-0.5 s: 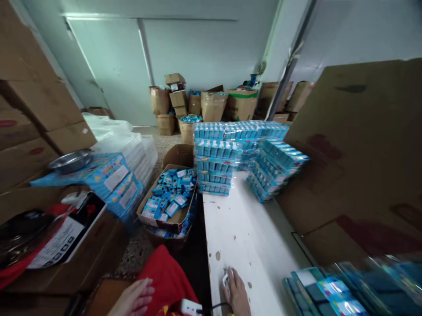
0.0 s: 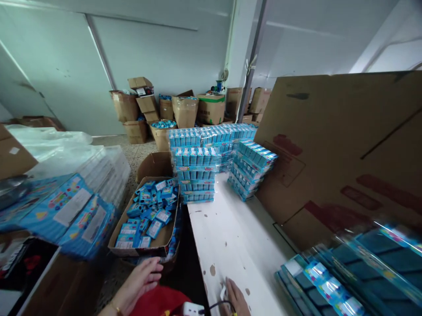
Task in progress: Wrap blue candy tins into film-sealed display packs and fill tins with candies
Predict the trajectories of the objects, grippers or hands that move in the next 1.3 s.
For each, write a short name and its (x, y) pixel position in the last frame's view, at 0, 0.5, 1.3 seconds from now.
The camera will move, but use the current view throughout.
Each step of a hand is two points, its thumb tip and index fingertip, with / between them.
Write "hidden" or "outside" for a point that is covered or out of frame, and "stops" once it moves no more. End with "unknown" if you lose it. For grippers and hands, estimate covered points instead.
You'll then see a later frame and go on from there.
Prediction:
left hand: (156, 258)/(159, 259) (144, 192)/(147, 191) (183, 159)/(187, 151)

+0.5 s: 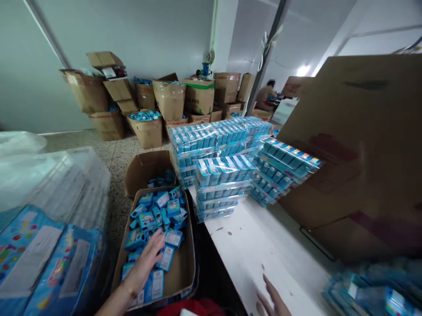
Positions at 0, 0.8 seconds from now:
left hand: (163, 240)/(163, 230) (213, 178)/(218, 166)

